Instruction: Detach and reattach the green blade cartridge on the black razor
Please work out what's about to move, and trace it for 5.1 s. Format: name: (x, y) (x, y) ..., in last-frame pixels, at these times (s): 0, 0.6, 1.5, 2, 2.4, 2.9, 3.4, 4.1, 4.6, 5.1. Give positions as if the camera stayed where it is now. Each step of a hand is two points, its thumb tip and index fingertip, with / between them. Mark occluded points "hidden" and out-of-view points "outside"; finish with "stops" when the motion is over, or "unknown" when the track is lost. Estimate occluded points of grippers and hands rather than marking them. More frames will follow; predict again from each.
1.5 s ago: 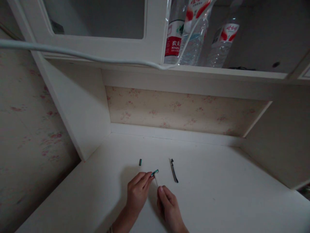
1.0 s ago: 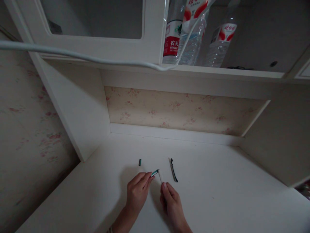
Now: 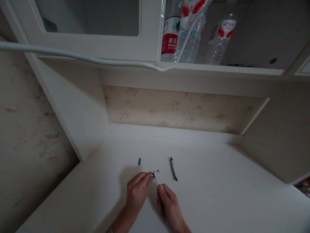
white toothbrush: (159, 187) (160, 185) (161, 185) (156, 188) (158, 187) (163, 183) (182, 176) (216, 173) (214, 173) (216, 177)
green blade cartridge: (155, 173) (155, 173) (155, 174) (157, 173) (157, 173) (156, 173) (156, 173) (158, 175) (158, 175) (161, 178)
left hand: (151, 178)/(154, 174) (151, 177)/(154, 174) (152, 178)/(155, 174) (151, 177)/(154, 175) (151, 178)/(154, 174) (152, 178)/(155, 174) (152, 178)/(154, 173) (154, 179)/(156, 175) (154, 180)/(156, 175) (157, 182)/(159, 178)
right hand: (160, 185)/(161, 198) (160, 184)/(161, 198) (160, 186)/(160, 198) (157, 187)/(158, 200) (159, 185)/(158, 198) (162, 182)/(161, 193) (183, 176)/(177, 178) (213, 168)/(213, 170) (211, 168)/(211, 170) (188, 176)/(185, 170)

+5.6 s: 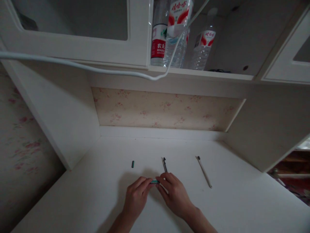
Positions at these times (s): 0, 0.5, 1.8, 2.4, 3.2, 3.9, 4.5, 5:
green blade cartridge: (155, 182) (179, 166) (209, 168) stops
green blade cartridge: (133, 164) (133, 164) (133, 164) (133, 164) (142, 163) (143, 166) (150, 170) (152, 172)
black razor handle: (166, 168) (166, 168) (166, 168) (167, 168) (161, 171) (157, 179) (157, 183) (156, 185)
left hand: (152, 185)/(155, 179) (150, 183)/(152, 175) (144, 178)/(146, 174) (131, 170)/(132, 162) (144, 166)/(143, 163) (139, 167)/(147, 166) (146, 173)/(151, 169) (149, 177)/(153, 171)
right hand: (159, 185)/(154, 180) (182, 171)/(180, 170) (180, 170)/(179, 169) (165, 168)/(166, 167) (161, 166)/(158, 164) (159, 171)/(154, 177) (156, 178)/(156, 189) (155, 179)/(154, 190)

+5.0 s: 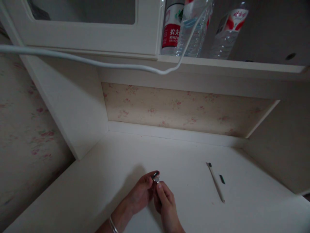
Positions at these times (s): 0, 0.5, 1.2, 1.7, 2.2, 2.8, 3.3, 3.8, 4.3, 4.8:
green blade cartridge: (155, 175) (155, 176) (153, 175) (152, 177) (153, 180) (154, 182) (153, 181) (152, 179) (151, 176) (150, 180)
black razor handle: (158, 192) (159, 192) (159, 191) (161, 194) (162, 199) (161, 200) (160, 199) (159, 197) (159, 196) (158, 199)
left hand: (151, 180)/(157, 173) (152, 180)/(156, 172) (151, 181)/(156, 172) (152, 185)/(157, 178) (154, 189)/(158, 187) (152, 188)/(159, 188) (150, 187)/(159, 177) (149, 184)/(155, 173) (149, 180)/(154, 170) (146, 187)/(153, 177)
right hand: (158, 183)/(156, 194) (158, 183)/(155, 194) (158, 182)/(155, 193) (158, 181)/(153, 192) (159, 183)/(153, 192) (158, 185)/(151, 195) (158, 183)/(151, 193) (158, 182)/(151, 190) (157, 181)/(151, 190) (156, 187)/(149, 195)

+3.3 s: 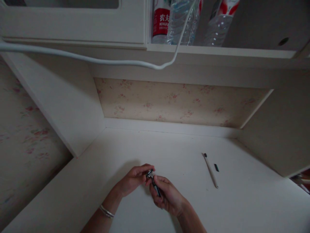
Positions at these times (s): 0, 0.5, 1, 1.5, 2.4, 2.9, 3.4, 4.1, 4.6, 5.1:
green blade cartridge: (149, 172) (148, 170) (147, 168) (146, 172) (145, 169) (154, 161) (149, 166) (147, 166) (150, 164) (170, 157)
black razor handle: (156, 188) (155, 187) (155, 186) (154, 189) (153, 186) (154, 179) (150, 183) (151, 183) (152, 182) (169, 171)
left hand: (146, 177)/(155, 168) (146, 175)/(151, 165) (145, 171)/(151, 163) (142, 178)/(150, 169) (145, 177)/(149, 164) (150, 170)/(150, 161) (151, 170)/(152, 166) (150, 169)/(151, 167) (150, 169)/(149, 161) (148, 165)/(147, 158)
right hand: (154, 174)/(148, 183) (154, 173)/(147, 181) (153, 172)/(148, 181) (152, 178)/(145, 186) (153, 174)/(149, 186) (156, 169)/(150, 167) (152, 172)/(144, 178) (151, 172)/(145, 179) (153, 170)/(147, 177) (171, 163)/(168, 164)

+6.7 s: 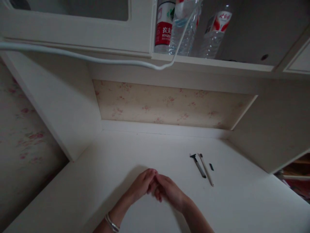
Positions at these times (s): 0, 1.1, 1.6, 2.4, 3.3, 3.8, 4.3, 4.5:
left hand: (155, 171)/(158, 177) (159, 177)/(159, 185) stops
right hand: (158, 171)/(152, 185) (149, 177)/(145, 186) stops

